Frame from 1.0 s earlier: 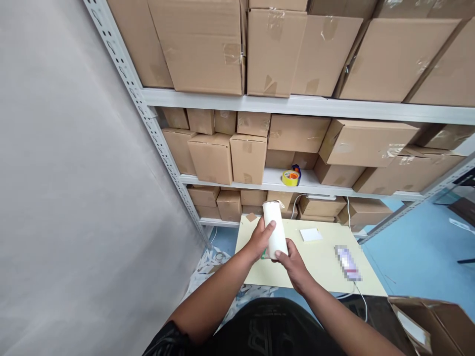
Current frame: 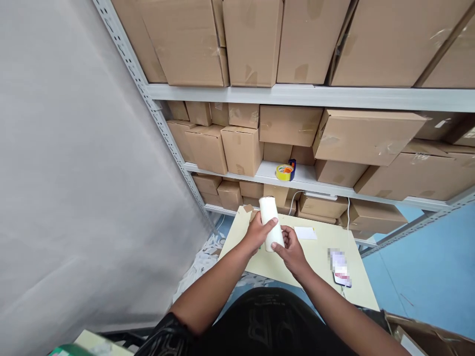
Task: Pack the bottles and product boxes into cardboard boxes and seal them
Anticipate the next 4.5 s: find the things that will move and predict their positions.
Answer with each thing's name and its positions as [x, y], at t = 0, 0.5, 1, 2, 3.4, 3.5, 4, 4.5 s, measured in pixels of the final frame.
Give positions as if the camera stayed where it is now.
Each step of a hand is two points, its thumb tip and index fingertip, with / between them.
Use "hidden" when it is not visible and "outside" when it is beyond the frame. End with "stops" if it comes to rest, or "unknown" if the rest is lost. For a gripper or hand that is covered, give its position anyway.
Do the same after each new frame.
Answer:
white bottle: [271, 223] [272, 222] [267, 225] [283, 231] [254, 227] [254, 227] hidden hidden
left hand: [275, 217]/[271, 214] [274, 217]/[269, 212] [272, 223]/[266, 218] [253, 231]/[248, 227] [252, 228]/[252, 224] [253, 230]/[254, 220] [249, 235]/[254, 228] [251, 233]/[254, 229]
right hand: [274, 242]/[278, 229] [276, 242]/[280, 229] [265, 249]/[279, 233] [284, 216]/[291, 208] [261, 236]/[264, 228] [258, 237]/[260, 228] [258, 236]/[262, 231] [258, 235]/[262, 235]

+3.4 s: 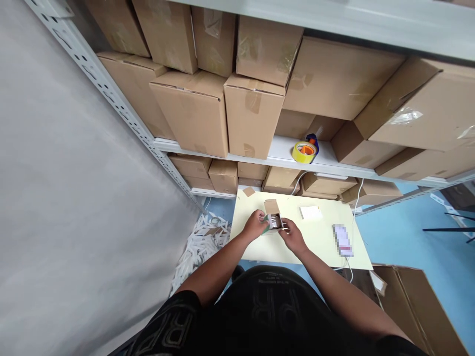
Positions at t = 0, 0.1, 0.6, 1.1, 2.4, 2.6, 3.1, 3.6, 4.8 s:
small green and white product box: [272, 219] [270, 218] [273, 224] [273, 222] [255, 203] stops
blue and orange tape dispenser: [305, 150] [305, 150] [305, 150] [305, 150] [305, 150] [305, 150] [305, 150] [312, 157] [337, 253]
left hand: [267, 222]/[266, 216] [268, 223]/[266, 210] [267, 230]/[272, 223] [267, 228]/[272, 223] [254, 213]/[253, 202] [252, 210]/[251, 201] [237, 234]/[238, 232] [241, 250]/[243, 246] [286, 301]/[282, 290]
right hand: [280, 229]/[280, 220] [277, 232]/[276, 221] [277, 230]/[279, 224] [277, 229]/[280, 228] [255, 214]/[257, 204] [253, 210]/[255, 202] [316, 164]/[321, 161] [314, 161]/[317, 160] [322, 237]/[319, 230]

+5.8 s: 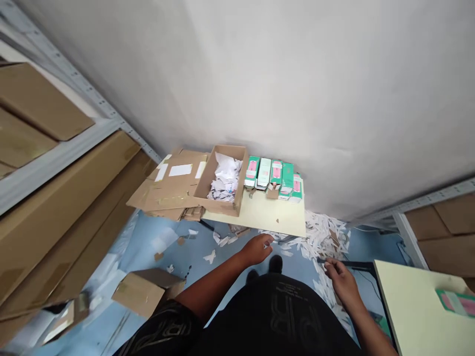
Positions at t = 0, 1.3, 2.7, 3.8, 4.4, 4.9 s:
brown shipping carton with white labels: [177, 181] [176, 182] [287, 221] [474, 349] outside outside
left hand: [272, 249]/[274, 242] [160, 192]/[156, 191] [247, 226]/[250, 215] [446, 334]/[438, 330] outside outside
right hand: [326, 262]/[325, 260] [206, 205]/[212, 205] [321, 245]/[319, 245] outside outside outside

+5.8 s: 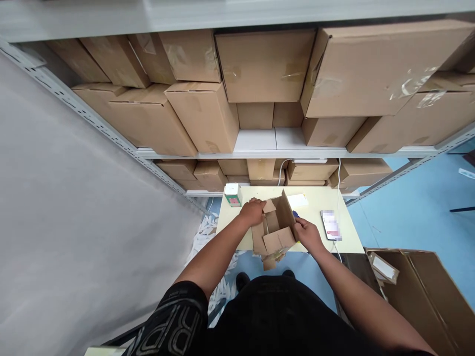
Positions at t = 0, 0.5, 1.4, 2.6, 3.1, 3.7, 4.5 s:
blue and orange tape dispenser: [295, 215] [295, 215] [295, 215] [295, 215] [295, 215] [295, 215] [302, 225]
brown shipping carton with white labels: [274, 227] [268, 233] [271, 232] [264, 226] [263, 223] [264, 221] [269, 221]
left hand: [263, 215]/[266, 205] [252, 219]/[253, 215] [249, 236]/[253, 217] [246, 241]/[241, 223] [246, 232]/[243, 231] [248, 226]/[247, 208] [251, 225]/[251, 216]
right hand: [296, 224]/[290, 218] [287, 250]/[293, 233] [290, 223]/[288, 228] [282, 221]/[287, 206] [285, 220]/[287, 212] [278, 231]/[287, 219] [306, 228]/[308, 224]

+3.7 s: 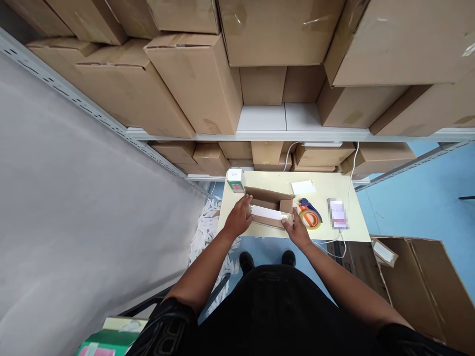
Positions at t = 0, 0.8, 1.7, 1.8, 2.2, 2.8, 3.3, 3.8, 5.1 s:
blue and orange tape dispenser: [310, 215] [318, 213] [232, 199] [230, 199] [225, 197] [228, 199] [239, 198] [242, 197] [302, 209]
brown shipping carton with white labels: [269, 210] [274, 210] [254, 214] [254, 214] [254, 214] [253, 213] [261, 212] [259, 212] [270, 208]
left hand: [252, 215]/[251, 196] [255, 214]/[255, 204] [252, 196]/[253, 202] [251, 196]/[251, 202] [251, 198]/[252, 201] [237, 202]/[240, 206] [241, 204]/[244, 206] [258, 220]/[252, 198] [259, 218]/[253, 195]
right hand: [283, 220]/[292, 207] [312, 216]/[314, 212] [274, 209]/[269, 191] [272, 209]/[268, 192] [269, 207]/[263, 192] [270, 214]/[263, 197] [273, 213]/[268, 197] [271, 212]/[266, 196] [306, 218]/[302, 210]

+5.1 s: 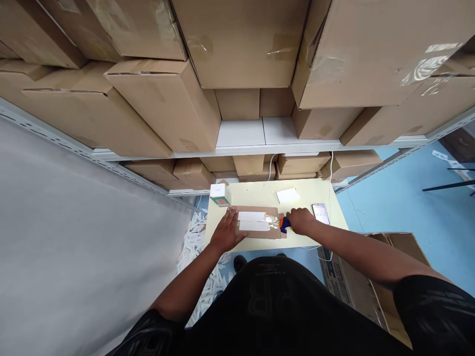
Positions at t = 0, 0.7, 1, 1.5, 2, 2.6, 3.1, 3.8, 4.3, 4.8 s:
blue and orange tape dispenser: [286, 223] [293, 225] [299, 228] stops
brown shipping carton with white labels: [256, 222] [254, 222] [256, 223] [260, 226] [259, 229] [263, 225] [265, 226] [267, 222] stops
left hand: [246, 234]/[239, 211] [244, 233]/[236, 212] [233, 221]/[233, 216] [234, 245]/[232, 222] [239, 218]/[241, 221] [236, 226]/[238, 228] [239, 227]/[240, 226] [245, 228]/[247, 218] [249, 231]/[248, 218] [249, 206]/[243, 213]
right hand: [292, 228]/[288, 220] [302, 228]/[304, 228] [289, 219]/[288, 218] [293, 223]/[284, 225] [283, 215]/[280, 220] [288, 225]/[288, 224] [288, 224]/[289, 228] [291, 221]/[289, 225] [285, 229]/[286, 226] unknown

